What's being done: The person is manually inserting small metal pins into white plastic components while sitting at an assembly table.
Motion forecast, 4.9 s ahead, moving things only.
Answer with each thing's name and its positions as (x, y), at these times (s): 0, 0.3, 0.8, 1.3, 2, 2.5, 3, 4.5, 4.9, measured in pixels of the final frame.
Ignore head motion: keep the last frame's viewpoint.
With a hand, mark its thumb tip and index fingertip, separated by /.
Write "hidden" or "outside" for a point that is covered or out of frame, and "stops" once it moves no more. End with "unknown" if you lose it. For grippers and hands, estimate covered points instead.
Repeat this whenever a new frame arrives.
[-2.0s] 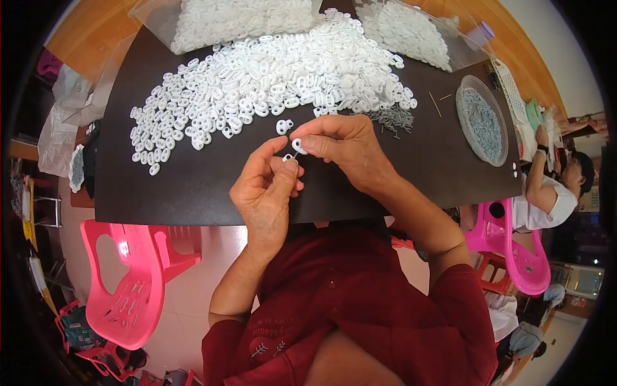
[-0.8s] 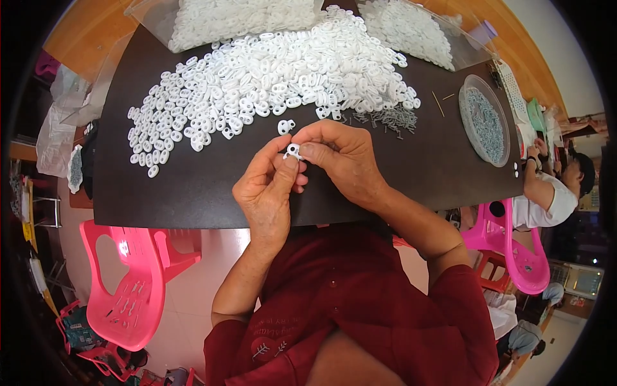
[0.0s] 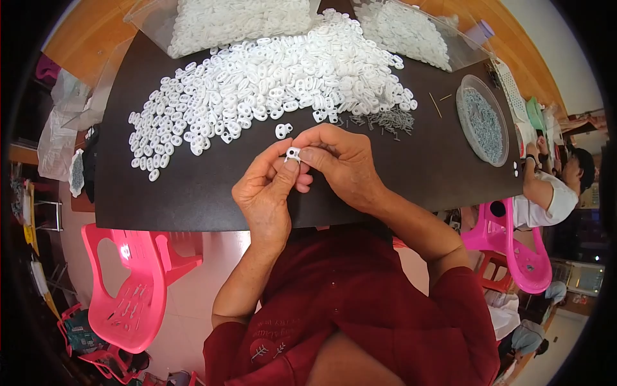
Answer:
white oval plastic shell: (293, 152) (295, 152) (295, 154) (292, 156) (286, 161) (286, 160) (286, 159) (286, 165) (285, 166)
small white plastic insert: (291, 159) (294, 161) (297, 162) (294, 165) (289, 169) (286, 171) (289, 168) (287, 172) (285, 174)
left hand: (293, 158)/(291, 141) (285, 154)/(288, 140) (291, 159)/(287, 141) (283, 162)/(282, 144) (276, 166)/(277, 152) (271, 163)/(276, 152) (275, 163)/(276, 150) (274, 167)/(277, 157) (285, 178)/(277, 154)
right hand: (303, 152)/(298, 146) (299, 167)/(294, 143) (303, 171)/(299, 149) (298, 173)/(295, 149) (293, 174)/(290, 150) (289, 178)/(288, 150) (293, 175)/(289, 147) (293, 178)/(290, 158) (300, 171)/(292, 157)

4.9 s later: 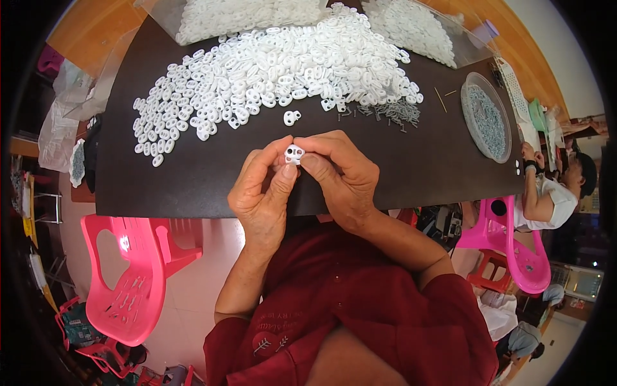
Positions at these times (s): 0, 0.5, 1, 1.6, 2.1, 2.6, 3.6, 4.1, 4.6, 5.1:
left hand: (293, 164)/(286, 140) (288, 158)/(289, 141) (285, 158)/(288, 143) (280, 157)/(285, 145) (282, 155)/(287, 146) (285, 158)/(288, 143) (278, 156)/(284, 147) (275, 155)/(282, 148) (270, 157)/(277, 137) (276, 164)/(277, 146)
right hand: (309, 157)/(301, 143) (307, 157)/(299, 148) (297, 168)/(296, 144) (296, 168)/(296, 145) (296, 169)/(299, 148) (296, 164)/(298, 140) (293, 166)/(297, 143) stops

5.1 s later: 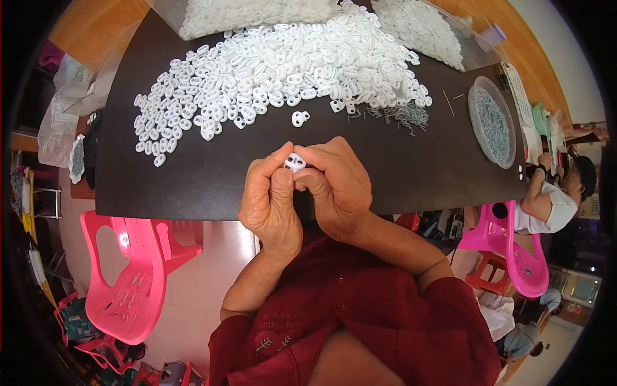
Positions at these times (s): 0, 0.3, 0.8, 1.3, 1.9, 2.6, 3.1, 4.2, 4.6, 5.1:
white oval plastic shell: (294, 161) (295, 163) (296, 158) (296, 158) (298, 163) (295, 159) (353, 118) hidden hidden hidden
small white plastic insert: (294, 167) (295, 168) (296, 164) (295, 165) (297, 168) (295, 164) (349, 122) hidden hidden hidden
small white plastic insert: (305, 116) (305, 116) (305, 116) (305, 116) (305, 116) (305, 116) (305, 116) (309, 126) (313, 127) (322, 158)
left hand: (285, 168)/(286, 149) (283, 166)/(286, 150) (285, 165)/(288, 150) (281, 167)/(284, 150) (286, 166)/(289, 152) (282, 161)/(284, 144) (292, 160)/(287, 136) (296, 130)/(295, 123) (289, 131)/(287, 122) (316, 150)/(315, 140)
right hand: (299, 169)/(301, 148) (300, 169)/(304, 152) (301, 169)/(305, 150) (301, 168)/(303, 148) (301, 172)/(307, 151) (302, 166)/(303, 146) (359, 126)/(360, 112) (310, 129)/(307, 122) (317, 132)/(319, 127) (323, 160)/(323, 153)

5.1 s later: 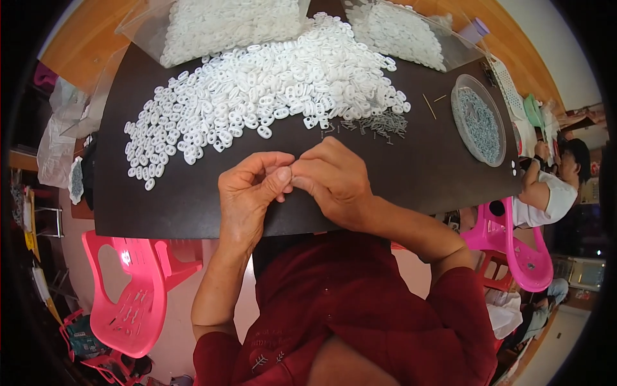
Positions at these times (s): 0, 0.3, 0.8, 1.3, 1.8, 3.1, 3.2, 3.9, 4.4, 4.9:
small white plastic insert: (291, 177) (287, 180) (288, 185) (280, 178) (276, 170) (274, 173) (274, 173) (266, 174) (260, 174) (229, 171)
small metal spring pin: hidden hidden hidden hidden (287, 167) (285, 171) (285, 171) (277, 171) (272, 172) (241, 164)
left hand: (289, 168)/(290, 158) (292, 182)/(291, 171) (286, 176)/(288, 174) (278, 170)/(282, 168) (282, 168)/(286, 167) (276, 172)/(282, 169) (277, 173)/(281, 167) (268, 173)/(270, 164) (262, 175)/(265, 166) (230, 169)/(233, 162)
right hand: (297, 177)/(295, 170) (330, 154)/(326, 143) (321, 139)/(326, 137) (325, 134)/(325, 136) (295, 164)/(292, 164) (293, 169)/(290, 167) (292, 170)/(288, 167) (288, 169)/(281, 169) (281, 168)/(277, 167) (262, 140)/(272, 132)

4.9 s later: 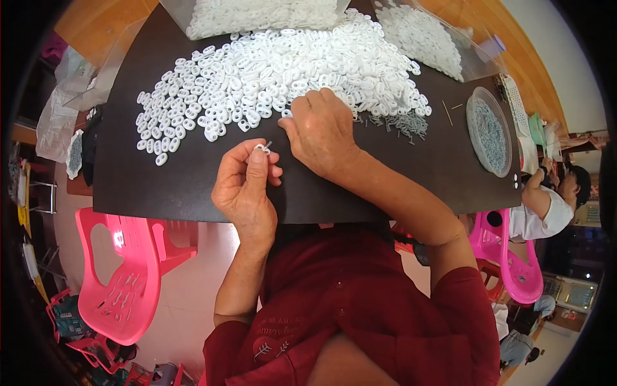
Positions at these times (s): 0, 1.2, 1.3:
white oval plastic shell: (286, 114) (316, 146) (315, 146)
small white plastic insert: (261, 149) (305, 161) (303, 160)
small metal spring pin: (269, 145) (310, 156) (309, 155)
left hand: (257, 148)/(261, 141) (303, 162)/(297, 139) (303, 162)/(297, 139)
right hand: (288, 123)/(300, 117) (324, 146)/(316, 135) (324, 146)/(315, 135)

